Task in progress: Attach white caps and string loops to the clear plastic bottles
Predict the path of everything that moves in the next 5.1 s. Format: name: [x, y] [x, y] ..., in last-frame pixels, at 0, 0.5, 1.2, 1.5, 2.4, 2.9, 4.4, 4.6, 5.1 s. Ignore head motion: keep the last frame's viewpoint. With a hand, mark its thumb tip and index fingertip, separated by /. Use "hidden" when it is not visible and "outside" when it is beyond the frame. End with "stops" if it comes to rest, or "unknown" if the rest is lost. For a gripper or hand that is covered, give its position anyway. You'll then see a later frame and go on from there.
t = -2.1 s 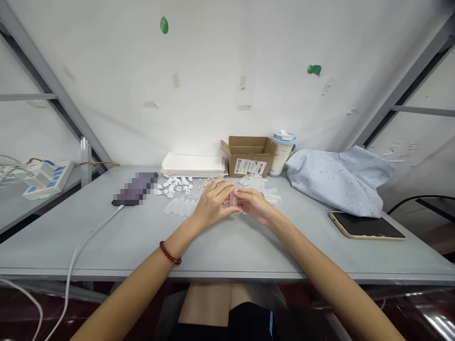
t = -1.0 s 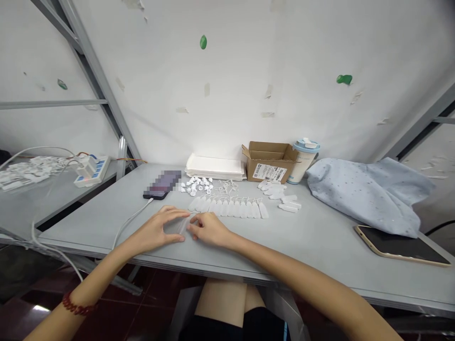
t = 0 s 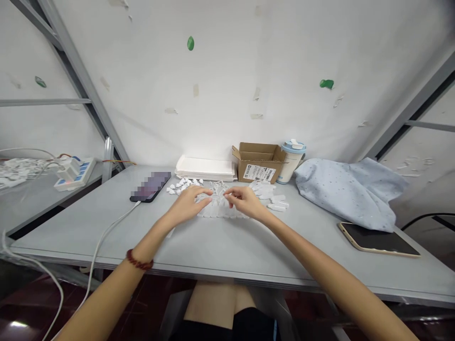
clear plastic bottle: hidden hidden [264, 196] [265, 195] [259, 190] [242, 192] [245, 191] [245, 194] [247, 195]
white string loop: hidden hidden hidden hidden [236, 184] [239, 185] [246, 186] stops
left hand: [210, 197]/[214, 194] [215, 189]/[218, 190] [216, 191]/[219, 193] [216, 190]/[219, 194] [234, 187]/[238, 187] [238, 188]/[241, 188] [244, 192]/[249, 191] [250, 197]/[252, 191] [251, 203]/[251, 187]
right hand: [226, 196]/[222, 198] [261, 186]/[256, 186] [269, 195]/[262, 192] [269, 198]/[262, 194] [259, 193]/[253, 189] [245, 195]/[244, 187] [247, 190]/[247, 188] stops

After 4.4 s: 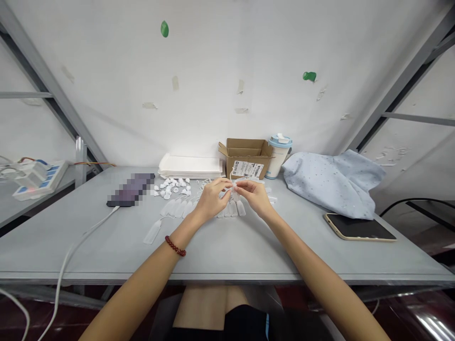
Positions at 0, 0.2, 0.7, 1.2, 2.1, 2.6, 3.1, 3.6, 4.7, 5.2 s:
clear plastic bottle: [232, 189] [232, 192] [234, 192] [234, 192] [204, 223] [167, 239] [161, 237] stops
left hand: [231, 190]/[236, 189] [237, 195]/[239, 188] [239, 200]/[239, 184] [238, 199]/[240, 186] [203, 233]/[210, 214] [163, 250]/[173, 227] [158, 246]/[168, 227] [154, 243]/[170, 228] [206, 192]/[215, 192] [207, 194]/[212, 195]
right hand: [234, 187]/[234, 186] [236, 186]/[237, 185] [236, 186]/[235, 186] [236, 186]/[234, 186] [225, 204]/[223, 206] [227, 199]/[226, 203] [230, 197]/[228, 202] [231, 195]/[229, 201] [252, 187]/[246, 186] [251, 192]/[244, 186]

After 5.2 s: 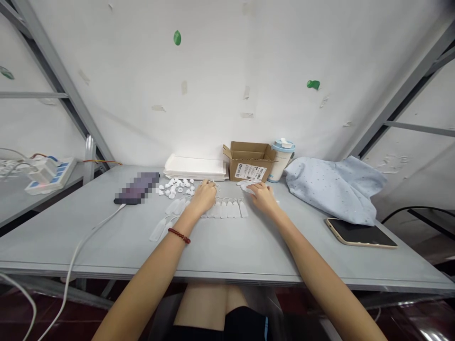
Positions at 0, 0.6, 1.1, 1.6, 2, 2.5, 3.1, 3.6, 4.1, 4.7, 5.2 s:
clear plastic bottle: [249, 190] [247, 192] [247, 192] [238, 190] stops
white string loop: hidden hidden [220, 176] [231, 178] [232, 175] [230, 181] stops
left hand: [210, 195]/[215, 196] [210, 190]/[220, 185] [212, 181]/[223, 175] [233, 186]/[230, 184] [232, 185]/[229, 181] [232, 186]/[232, 183] [231, 183]/[232, 185] [233, 187]/[234, 184] [235, 187]/[233, 186] [237, 189]/[235, 189] [234, 189]/[234, 184]
right hand: [253, 194]/[246, 189] [250, 195]/[244, 194] [248, 192]/[242, 192] [238, 192]/[241, 188] [236, 193]/[240, 188] [235, 193]/[240, 188] [234, 194]/[239, 187] [234, 194]/[235, 185] [233, 196]/[231, 186] [232, 195]/[232, 187] [233, 191]/[233, 186]

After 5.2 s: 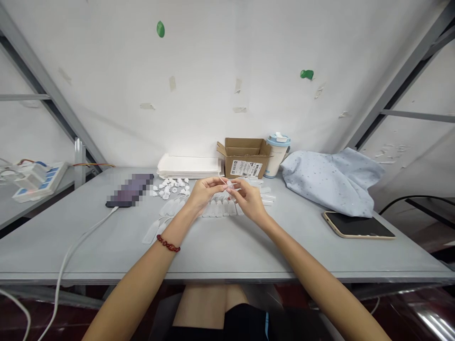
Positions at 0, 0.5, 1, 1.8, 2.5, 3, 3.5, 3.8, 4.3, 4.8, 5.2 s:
clear plastic bottle: [230, 189] [230, 187] [232, 193] [193, 219] [167, 239] [165, 235] stops
left hand: [228, 187]/[228, 182] [227, 187]/[225, 182] [235, 200]/[240, 186] [194, 228]/[202, 206] [167, 247]/[177, 228] [165, 242]/[176, 225] [175, 238]/[183, 220] [196, 199]/[201, 197] [200, 191]/[207, 193] stops
right hand: [228, 190]/[228, 184] [228, 190]/[230, 185] [230, 188]/[233, 186] [205, 229]/[196, 213] [208, 224]/[202, 219] [211, 217]/[207, 216] [215, 211]/[211, 211] [226, 197]/[223, 198] [256, 183]/[253, 178] [246, 187]/[241, 179] [252, 189]/[240, 183]

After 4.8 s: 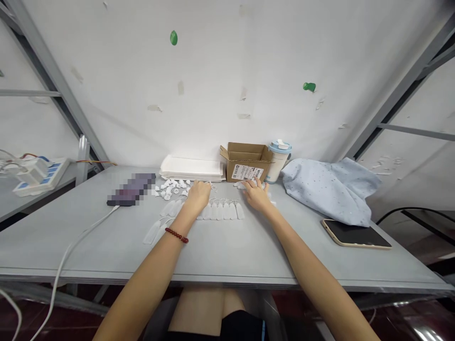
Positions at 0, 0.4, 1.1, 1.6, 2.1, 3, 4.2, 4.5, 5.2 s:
clear plastic bottle: hidden [243, 189] [241, 194] [230, 191] [228, 192] [231, 193] [230, 190] [233, 194] [226, 203]
white string loop: hidden hidden [221, 182] [229, 179] [224, 179] [230, 179] [234, 183] hidden hidden
left hand: [201, 191]/[207, 192] [200, 192]/[206, 192] [217, 185]/[219, 184] [229, 187]/[226, 186] [229, 187]/[228, 188] [233, 185]/[235, 187] [228, 192]/[238, 184] [236, 199]/[242, 187] [226, 208]/[232, 192]
right hand: [247, 191]/[242, 183] [253, 193]/[241, 187] [243, 194]/[236, 187] [232, 197]/[228, 190] [231, 198]/[227, 189] [231, 195]/[228, 185] [231, 191]/[233, 188] [234, 189]/[236, 189] [228, 196]/[226, 197]

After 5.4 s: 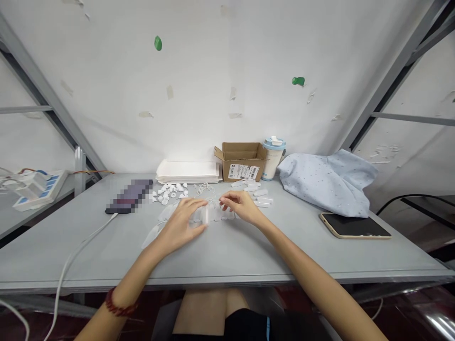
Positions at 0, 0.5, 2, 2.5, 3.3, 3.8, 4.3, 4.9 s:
clear plastic bottle: [205, 215] [176, 241] [171, 240] stops
clear plastic bottle: hidden hidden hidden hidden [237, 187] [235, 188] [227, 190] [228, 191]
left hand: [205, 223]/[210, 203] [171, 251]/[180, 228] [176, 245]/[184, 223] [210, 193]/[214, 194] [209, 194]/[214, 192] [217, 184]/[222, 182] [220, 187]/[224, 185] [223, 186]/[228, 185]
right hand: [221, 198]/[220, 205] [225, 198]/[224, 204] [228, 194]/[228, 200] [249, 188]/[244, 189] [245, 186]/[235, 183] [234, 191]/[231, 185] [228, 196]/[225, 188] [229, 196]/[226, 184]

